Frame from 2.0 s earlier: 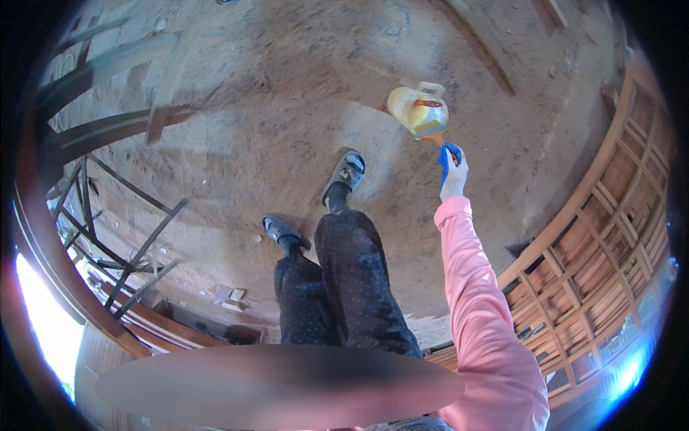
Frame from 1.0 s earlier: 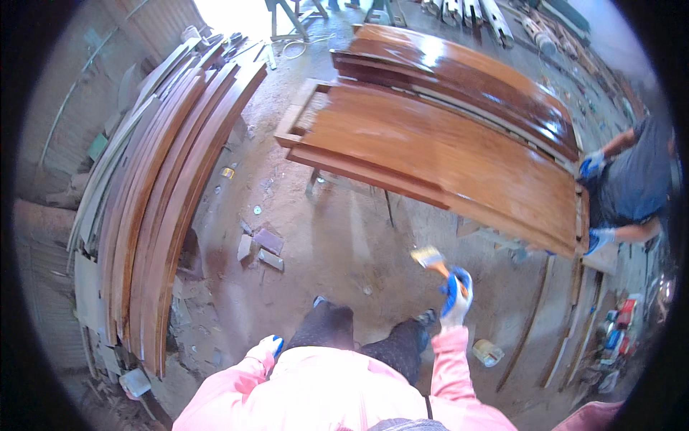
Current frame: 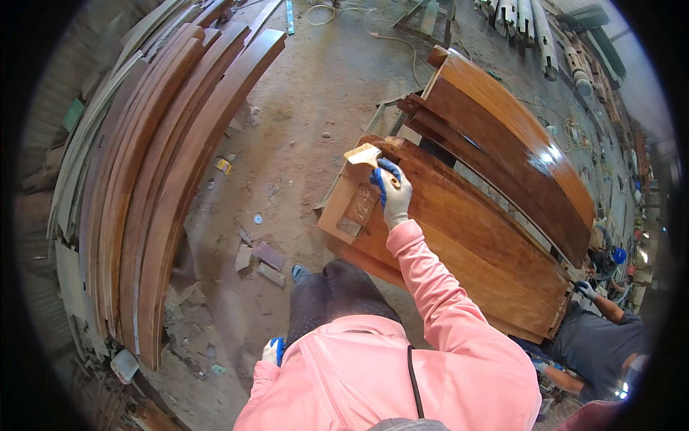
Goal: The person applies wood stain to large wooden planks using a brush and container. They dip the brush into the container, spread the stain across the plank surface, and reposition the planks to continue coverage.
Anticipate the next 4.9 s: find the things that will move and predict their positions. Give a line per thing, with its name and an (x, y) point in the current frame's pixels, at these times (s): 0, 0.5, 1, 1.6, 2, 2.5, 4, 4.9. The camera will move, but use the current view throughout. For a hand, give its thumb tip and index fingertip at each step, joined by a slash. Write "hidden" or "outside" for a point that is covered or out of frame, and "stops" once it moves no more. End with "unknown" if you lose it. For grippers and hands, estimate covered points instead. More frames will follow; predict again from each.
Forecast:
paintbrush with orange handle: (374, 163) (397, 160) (383, 149) (341, 219) (335, 226) (345, 231) (315, 247) (340, 240)
left hand: (279, 340)/(281, 338) (264, 326)/(267, 326) (265, 320)/(267, 320) (260, 318)/(263, 317) (257, 321)/(259, 319) (252, 322)/(255, 320) (244, 312)/(246, 311) (250, 309)/(253, 308)
right hand: (380, 167)/(382, 158) (400, 163)/(403, 156) (391, 169)/(393, 160) (347, 223)/(351, 213) (341, 231)/(341, 223) (353, 234)/(355, 228) (324, 273)/(319, 266) (356, 272)/(353, 262)

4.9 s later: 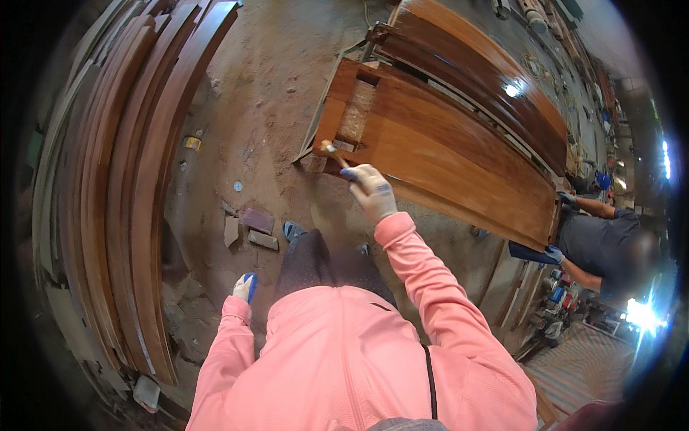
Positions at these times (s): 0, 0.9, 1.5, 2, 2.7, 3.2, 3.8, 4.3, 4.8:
paintbrush with orange handle: (338, 158) (475, 244) (330, 171) (336, 167) (444, 218) (478, 316) (469, 317) (468, 315) (465, 313)
left hand: (252, 275)/(254, 275) (318, 276)/(315, 275) (282, 306)/(284, 305) (281, 292)/(284, 291) (263, 263)/(264, 264) (331, 227)/(325, 229) (388, 269)/(381, 265) (397, 266)/(390, 263) (389, 273)/(383, 272)
right hand: (360, 188)/(355, 178) (462, 244)/(464, 234) (328, 167)/(334, 161) (338, 166)/(343, 161) (436, 215)/(436, 211) (469, 319)/(467, 319) (446, 318)/(444, 316) (443, 309)/(441, 310) (441, 307)/(438, 308)

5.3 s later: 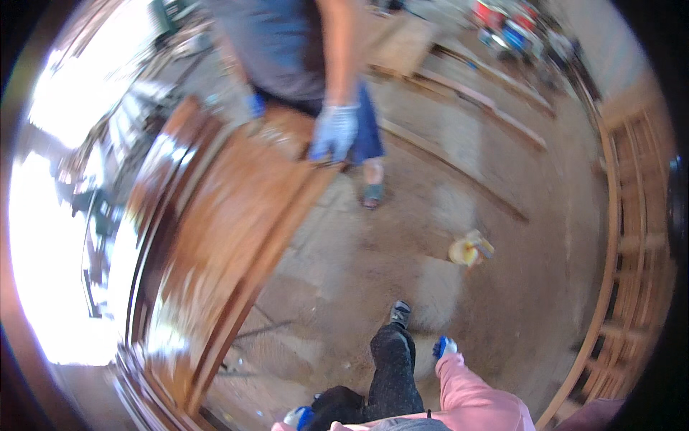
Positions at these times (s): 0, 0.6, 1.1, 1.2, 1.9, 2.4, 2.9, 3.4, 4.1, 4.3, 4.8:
long wooden panel with end slots: (226, 232) (226, 232) (226, 232) (226, 232) (211, 312) (217, 324) (247, 363) (304, 337) (466, 208) (470, 166) (462, 92)
left hand: (309, 403)/(310, 405) outside (177, 410)/(184, 406) (168, 394)/(177, 390) (168, 354)/(175, 355) (174, 373)/(184, 374) outside/(220, 422) outside/(261, 420) (374, 407)/(370, 392) (373, 360)/(372, 345) (378, 239)/(383, 236)
right hand: (441, 333)/(439, 336) (298, 389)/(303, 384) (211, 423)/(214, 419) (213, 418)/(214, 418) (202, 397)/(206, 391) (221, 414)/(224, 409) outside outside (445, 400)/(451, 385) (447, 373)/(454, 355) (453, 255)/(457, 248)

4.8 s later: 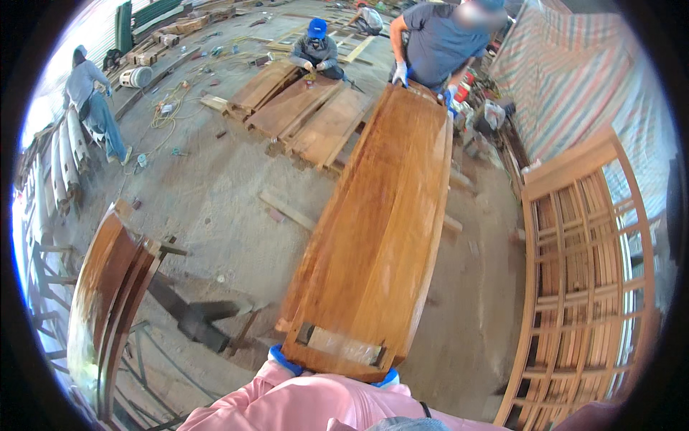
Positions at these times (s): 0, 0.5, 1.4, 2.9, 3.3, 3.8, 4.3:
long wooden panel with end slots: (379, 221) (379, 170) (394, 142) (362, 173) (362, 173) (369, 154) (369, 154)
left hand: (301, 355)/(305, 349) (302, 287)/(307, 284) (308, 213)/(316, 210) (309, 211)/(316, 210) (309, 209)/(317, 209) (303, 228)/(308, 235) (288, 263)/(293, 272)
right hand: (361, 371)/(365, 361) (358, 294)/(363, 286) (365, 232)/(364, 229) (363, 226)/(358, 226) (362, 222)/(357, 222) (408, 227)/(404, 233) (400, 186)/(400, 190)

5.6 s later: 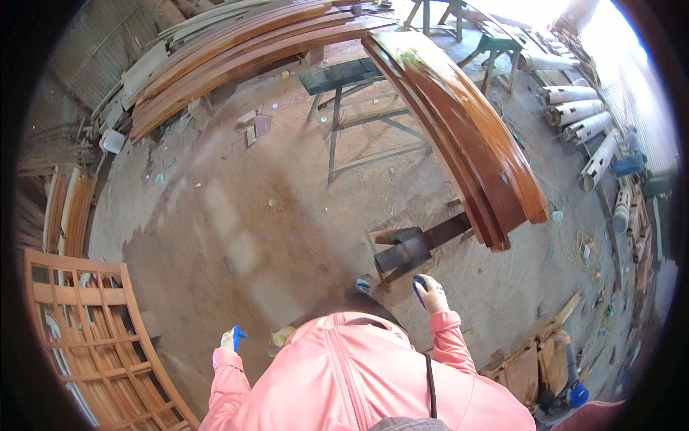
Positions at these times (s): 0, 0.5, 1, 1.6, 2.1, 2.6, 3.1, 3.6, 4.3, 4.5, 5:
two-tone glossy wooden panel: (468, 129) (468, 129) (468, 129) (468, 129) (468, 129) (468, 129) (414, 121) (407, 104) (414, 109) (422, 116) (421, 124)
left hand: (237, 327)/(244, 334) (236, 297)/(238, 299) (211, 107)/(213, 110) (226, 85)/(225, 85) (316, 19)/(315, 21) (388, 33)/(397, 37) (402, 45)/(409, 45) (400, 41)/(405, 43) (398, 45)/(402, 48) stops
right hand: (416, 284)/(418, 277) (339, 144)/(343, 154) (317, 96)/(320, 106) (342, 55)/(342, 58) (350, 55)/(350, 56) (366, 55)/(366, 67) (356, 61)/(355, 65) (344, 54)/(342, 57) (348, 55)/(340, 60) (355, 57)/(344, 61) (354, 60)/(343, 66)

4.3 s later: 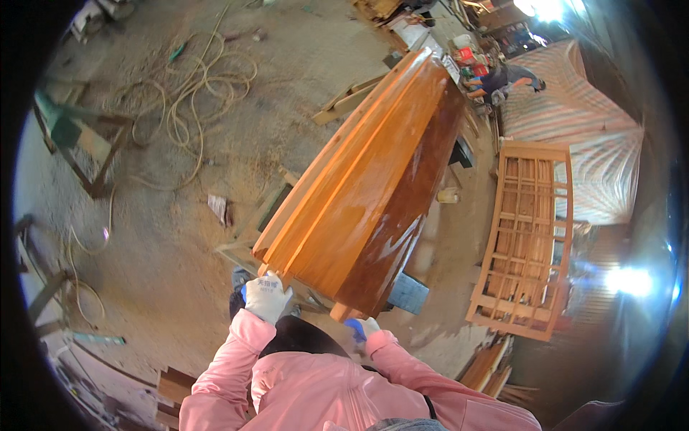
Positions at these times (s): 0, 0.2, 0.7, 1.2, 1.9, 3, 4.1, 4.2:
two-tone glossy wooden panel: (382, 194) (378, 183) (377, 185) (396, 198) (400, 206) (379, 194) (371, 176) (372, 176)
left hand: (290, 290)/(269, 283) (283, 284)/(262, 282) (287, 287)/(266, 282) (313, 305)/(304, 302) (324, 316)/(306, 309) (300, 294)/(277, 290) (283, 289)/(287, 285) (286, 282)/(285, 282)
right hand: (344, 326)/(349, 327) (339, 318)/(344, 324) (342, 315)/(348, 317) (369, 326)/(368, 328) (376, 333)/(375, 329) (352, 312)/(350, 307) (330, 308)/(331, 310) (334, 307)/(333, 307)

